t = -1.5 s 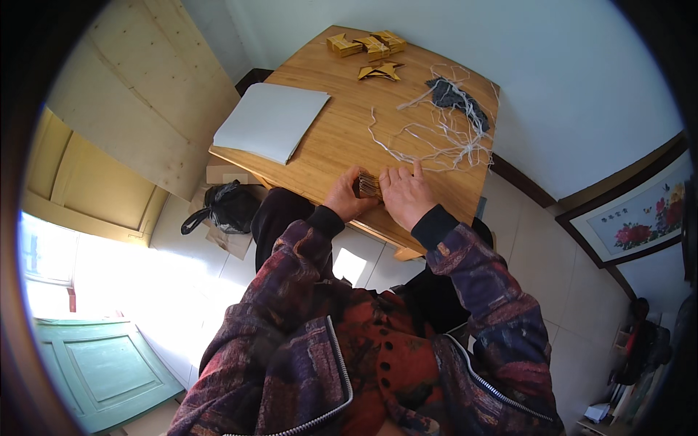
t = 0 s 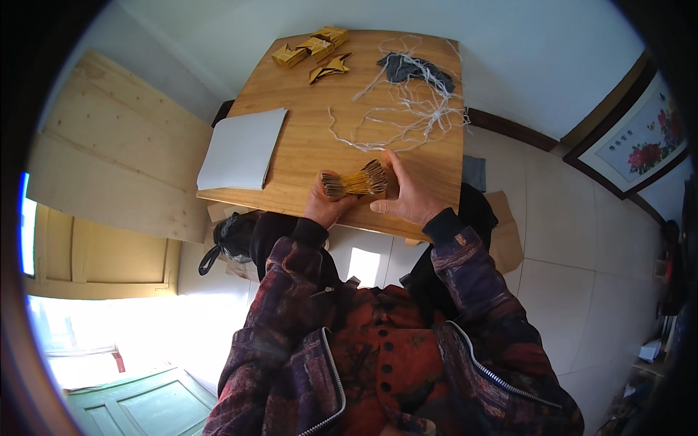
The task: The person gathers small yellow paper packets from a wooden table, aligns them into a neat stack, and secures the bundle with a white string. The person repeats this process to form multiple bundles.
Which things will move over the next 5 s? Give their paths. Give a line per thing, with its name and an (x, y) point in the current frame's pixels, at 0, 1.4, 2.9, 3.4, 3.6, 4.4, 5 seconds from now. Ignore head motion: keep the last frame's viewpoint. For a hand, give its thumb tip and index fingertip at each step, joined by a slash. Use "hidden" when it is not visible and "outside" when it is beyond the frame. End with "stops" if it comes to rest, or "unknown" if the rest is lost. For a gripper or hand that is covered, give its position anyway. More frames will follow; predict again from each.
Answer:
left hand: (356, 199)/(341, 181) (362, 197)/(343, 178) (355, 188)/(335, 162) (351, 179)/(339, 159) (348, 173)/(340, 156) (349, 172)/(349, 172) (347, 170)/(347, 173)
right hand: (369, 206)/(387, 149) (360, 200)/(370, 155) (365, 182)/(367, 180) (365, 184)/(366, 176) (367, 184)/(368, 176) (365, 185)/(364, 176) (366, 183)/(364, 180)

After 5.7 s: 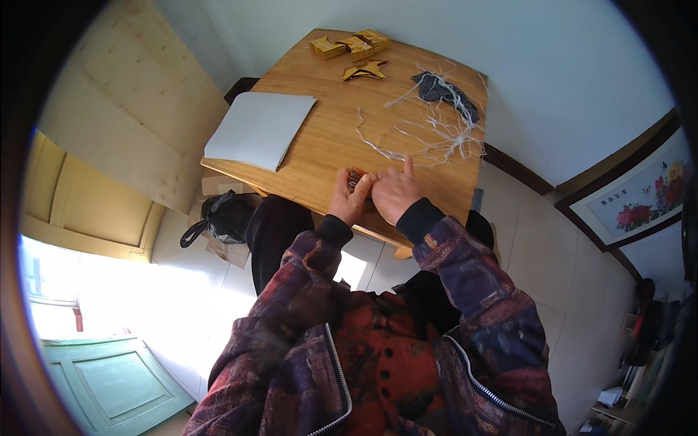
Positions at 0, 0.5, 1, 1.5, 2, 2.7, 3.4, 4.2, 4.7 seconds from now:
stack of yellow folded paper packets: (363, 184) (370, 192) (376, 187) (378, 188) (378, 188) (375, 193) (374, 197) stops
left hand: (368, 179)/(364, 169) (368, 200)/(373, 168) (364, 196)/(373, 174) (361, 193)/(364, 185) (359, 210)/(356, 186) (359, 209)/(359, 191) (355, 209)/(361, 184) (356, 203)/(360, 185) (363, 202)/(363, 193)
right hand: (377, 188)/(375, 184) (376, 196)/(378, 193) (400, 221)/(414, 164) (380, 204)/(386, 184) (377, 203)/(385, 187) (373, 212)/(384, 191) (366, 225)/(396, 180) (370, 218)/(392, 177) (375, 210)/(389, 190)

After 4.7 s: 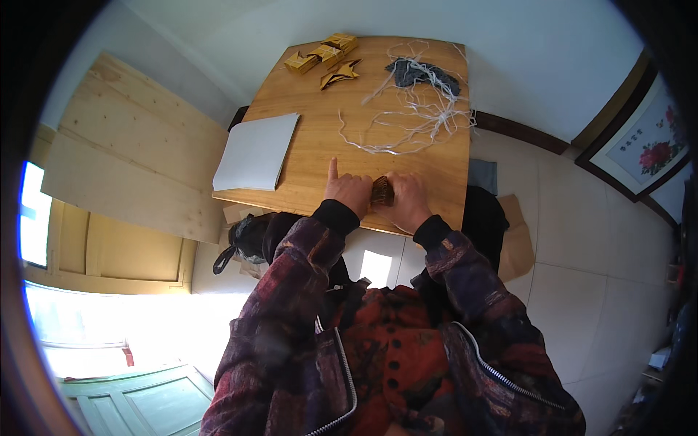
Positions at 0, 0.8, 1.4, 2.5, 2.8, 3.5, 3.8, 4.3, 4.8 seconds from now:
left hand: (362, 201)/(360, 192) (356, 210)/(346, 171) (359, 222)/(346, 175) (368, 204)/(354, 185) (363, 205)/(353, 181) (364, 212)/(352, 187) (363, 211)/(351, 190) (361, 210)/(350, 187) (366, 212)/(350, 184)

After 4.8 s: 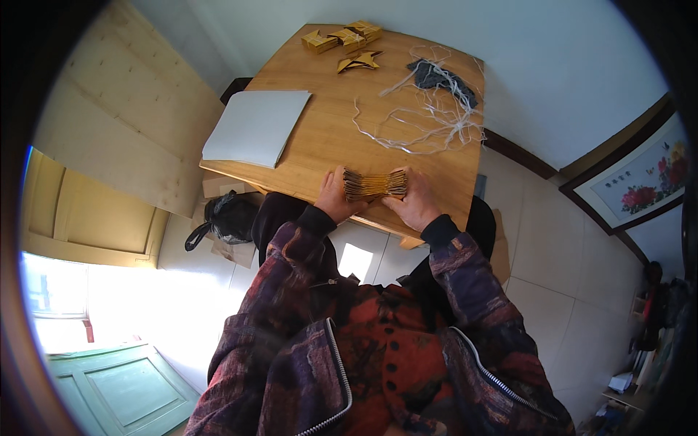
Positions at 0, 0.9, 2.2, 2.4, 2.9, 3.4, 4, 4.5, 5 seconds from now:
stack of yellow folded paper packets: (375, 184) (374, 185) (374, 189) (375, 187) (376, 185) (374, 183) (376, 187) (362, 187) (401, 170)
left hand: (365, 206)/(353, 175) (365, 203)/(354, 177) (365, 204)/(352, 180) (369, 205)/(352, 180) (369, 202)/(357, 185) (368, 202)/(355, 182) (369, 204)/(358, 182) (372, 203)/(359, 183) (366, 199)/(332, 152)
right hand: (386, 198)/(394, 177) (387, 197)/(396, 177) (385, 202)/(395, 182) (385, 201)/(394, 181) (383, 199)/(396, 181) (386, 195)/(397, 179) (382, 202)/(397, 162) (374, 183)/(374, 181) (389, 194)/(387, 172)

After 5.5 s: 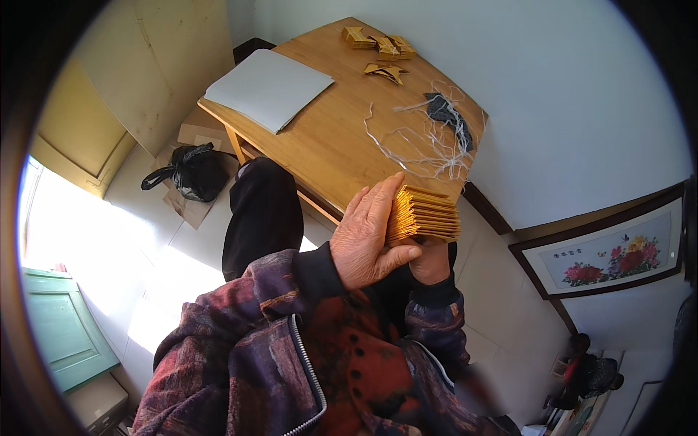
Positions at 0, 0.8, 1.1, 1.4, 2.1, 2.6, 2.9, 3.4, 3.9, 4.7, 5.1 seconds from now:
stack of yellow folded paper packets: (422, 215) (422, 217) (413, 214) (423, 211) (388, 194) (384, 181) (385, 182) (385, 178) (374, 177) stops
left hand: (421, 257)/(397, 176) (413, 261)/(395, 176) (381, 241)/(379, 185) (390, 262)/(391, 204) (386, 220)/(391, 174) (384, 200)/(380, 174) stops
right hand: (387, 236)/(394, 210) (390, 241)/(391, 224) (416, 231)/(411, 209) (431, 230)/(423, 200) (369, 207)/(375, 191) (365, 194)/(371, 183) (363, 195)/(371, 183) (383, 190)/(411, 152) (356, 204)/(376, 152) (360, 208)/(368, 160) (360, 211)/(378, 156)

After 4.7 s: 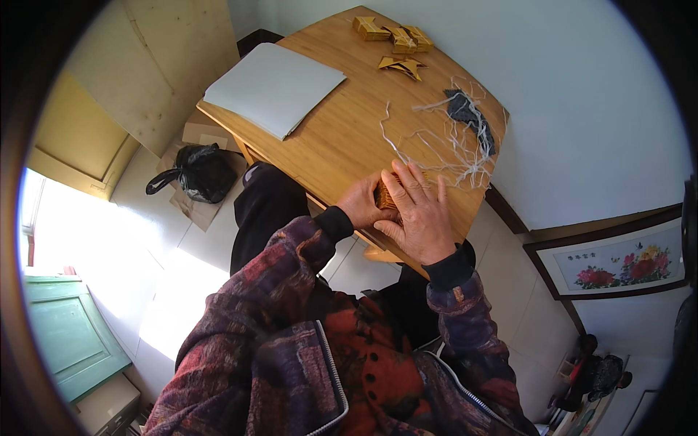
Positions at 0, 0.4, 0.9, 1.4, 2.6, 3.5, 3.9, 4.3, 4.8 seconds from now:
stack of yellow folded paper packets: (389, 194) (394, 190) (391, 190) (391, 196) (415, 201) (401, 203) (382, 209) (375, 209) (379, 196)
left hand: (399, 214)/(395, 183) (400, 214)/(394, 185) (401, 213)/(396, 186) (400, 216)/(392, 188) (403, 211)/(402, 191) (402, 250)/(412, 198) (412, 260)/(414, 183) (397, 236)/(400, 187) (359, 164)/(384, 171)
right hand: (376, 223)/(385, 172) (376, 227)/(396, 167) (375, 232)/(397, 167) (373, 233)/(393, 168) (419, 214)/(425, 188) (421, 234)/(433, 213) (402, 240)/(409, 210) (386, 228)/(386, 195) (411, 213)/(441, 177)

